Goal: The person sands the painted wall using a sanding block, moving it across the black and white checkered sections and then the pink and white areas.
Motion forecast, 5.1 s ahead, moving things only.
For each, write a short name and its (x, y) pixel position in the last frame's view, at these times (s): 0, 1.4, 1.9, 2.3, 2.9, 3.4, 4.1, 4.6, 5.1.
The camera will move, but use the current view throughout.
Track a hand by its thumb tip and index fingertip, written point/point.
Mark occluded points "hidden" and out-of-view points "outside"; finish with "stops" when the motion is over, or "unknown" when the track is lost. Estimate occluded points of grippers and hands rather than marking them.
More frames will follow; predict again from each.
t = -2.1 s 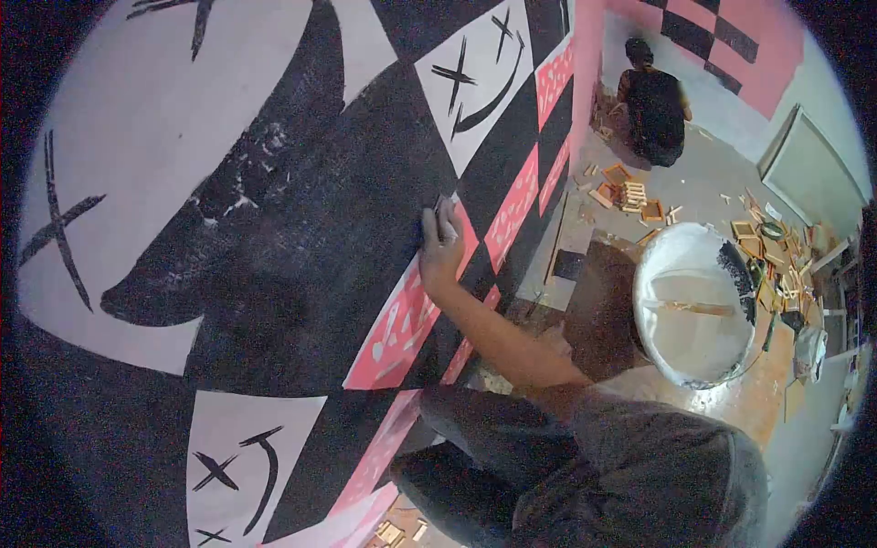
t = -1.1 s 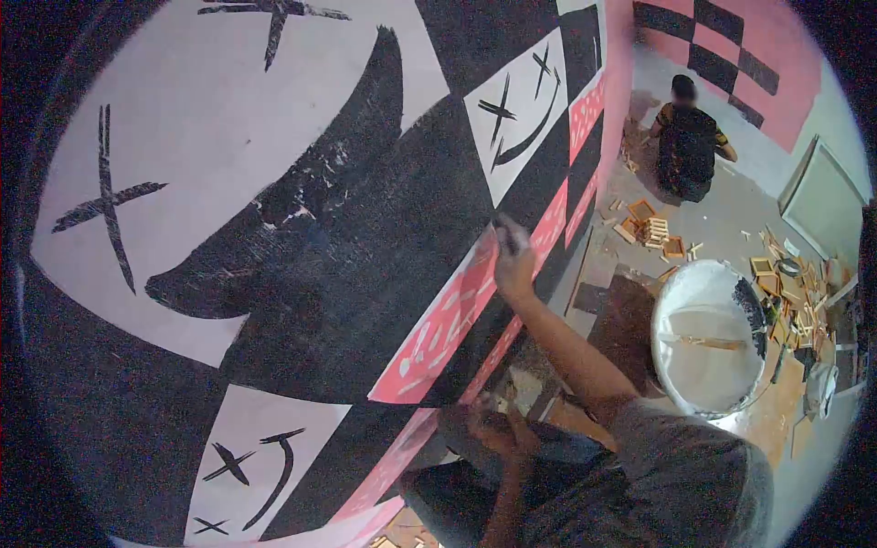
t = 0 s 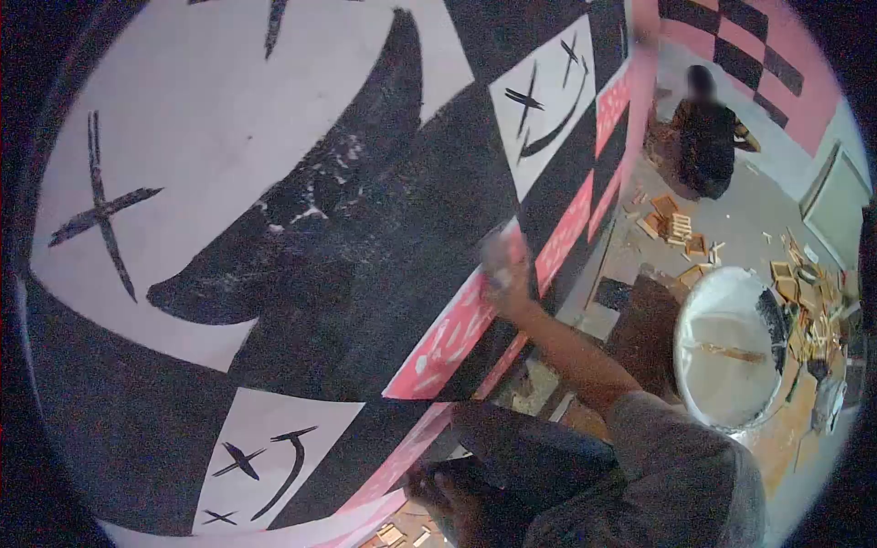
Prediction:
gray folded sandpaper block: (497, 251) (478, 284) (470, 295) (470, 301) (469, 299) (463, 306) (381, 373) (373, 383) (405, 362)
left hand: (441, 475)/(409, 474) (413, 488)/(389, 491) (407, 492)/(384, 494) (410, 494)/(386, 497) (413, 485)/(386, 492) (413, 490)/(383, 500) (421, 494)/(386, 504) (424, 492)/(393, 497) (425, 491)/(399, 493)
right hand: (486, 273)/(486, 246) (460, 300)/(483, 261) (454, 317)/(468, 277) (465, 294)/(481, 266) (473, 310)/(477, 267) (453, 329)/(460, 289) (392, 392)/(372, 374) (376, 403)/(364, 377) (401, 384)/(392, 355)

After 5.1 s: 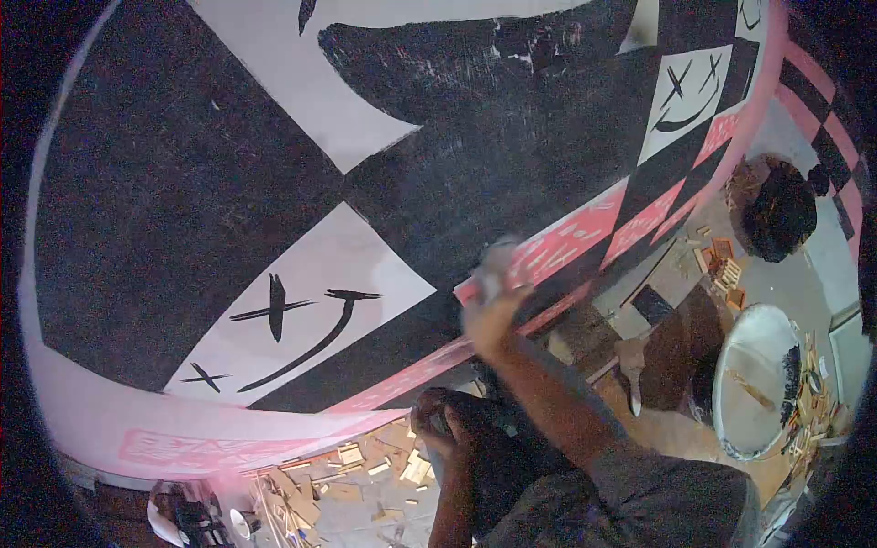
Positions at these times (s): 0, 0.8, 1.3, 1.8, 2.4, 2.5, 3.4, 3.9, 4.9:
gray folded sandpaper block: (496, 262) (498, 273) (471, 270) (428, 290) (415, 285) (462, 281) (398, 248) (495, 278) (536, 274)
right hand: (479, 286)/(490, 248) (489, 294)/(482, 267) (466, 294)/(467, 266) (437, 317)/(425, 285) (415, 315)/(401, 283) (454, 308)/(447, 275) (391, 286)/(389, 234) (488, 303)/(489, 277) (566, 277)/(546, 259)

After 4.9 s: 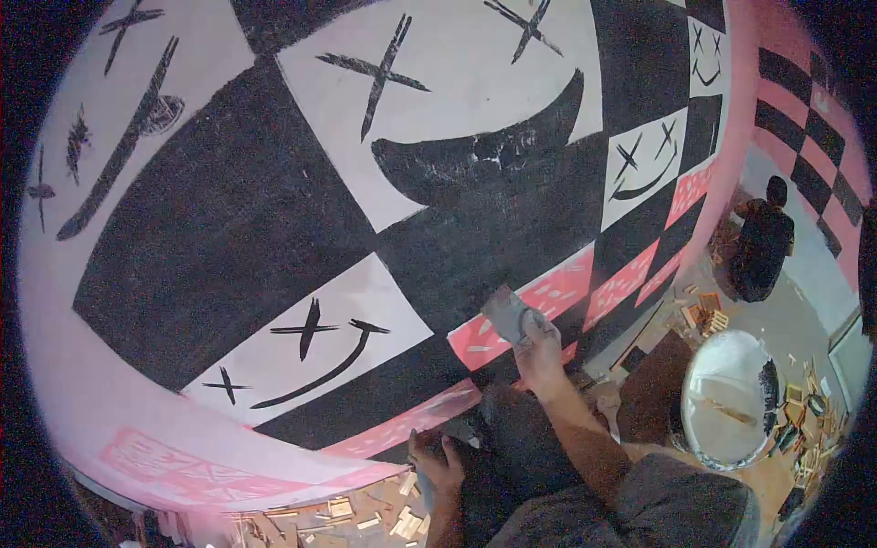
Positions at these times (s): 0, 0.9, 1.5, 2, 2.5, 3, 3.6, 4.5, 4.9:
gray folded sandpaper block: (508, 314) (507, 317) (511, 315) (501, 387) (574, 401) (568, 399) (566, 410) (604, 208) (451, 169)
left hand: (448, 440)/(415, 431) (454, 436)/(417, 428) (455, 437)/(419, 428) (469, 399)/(452, 376) (563, 401)/(555, 387) (557, 394)/(552, 384) (545, 409)/(541, 399) (451, 433)/(399, 427) (430, 445)/(380, 443)
right hand: (530, 314)/(516, 303) (531, 313)/(516, 302) (533, 312)/(521, 302) (513, 378)/(509, 372) (579, 401)/(581, 393) (574, 399)/(574, 389) (559, 420)/(560, 408) (597, 208)/(598, 196) (457, 189)/(462, 170)

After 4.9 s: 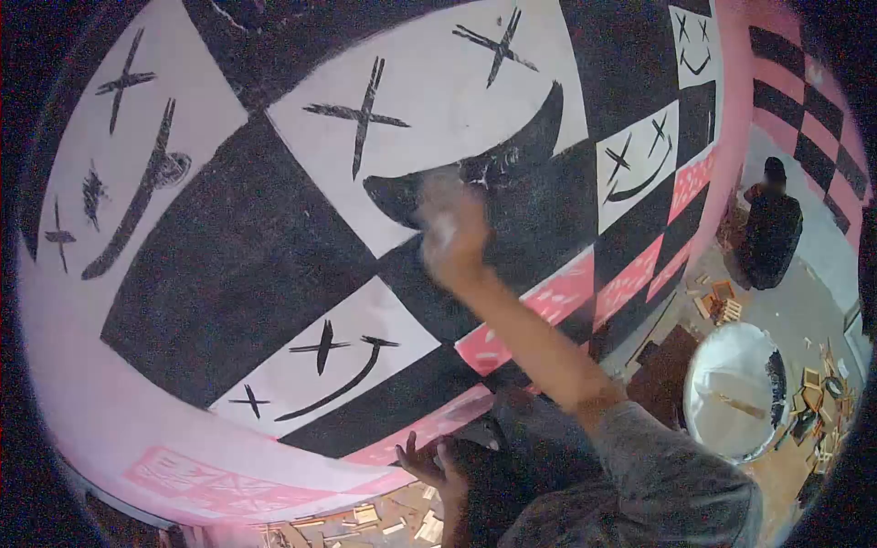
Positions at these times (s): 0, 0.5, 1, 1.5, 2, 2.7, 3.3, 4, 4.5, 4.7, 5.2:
gray folded sandpaper block: (438, 196) (431, 202) (422, 204) (386, 205) (379, 209) (483, 191) (535, 175) (513, 203) (460, 227) (374, 318) (372, 332)
left hand: (440, 447)/(394, 447) (401, 481)/(362, 477) (425, 463)/(376, 456) (453, 453)/(402, 434) (453, 424)/(408, 402) (438, 414)/(403, 386) (450, 447)/(424, 427) (469, 456)/(452, 443) (440, 478)/(420, 467) (449, 459)/(427, 443) (438, 461)/(415, 448)
right hand: (446, 213)/(448, 196) (434, 237)/(429, 211) (430, 229)/(422, 211) (399, 232)/(393, 208) (405, 221)/(398, 194) (499, 221)/(483, 198) (530, 204)/(521, 181) (489, 234)/(499, 206) (446, 263)/(433, 235) (397, 332)/(371, 317) (400, 342)/(377, 326)

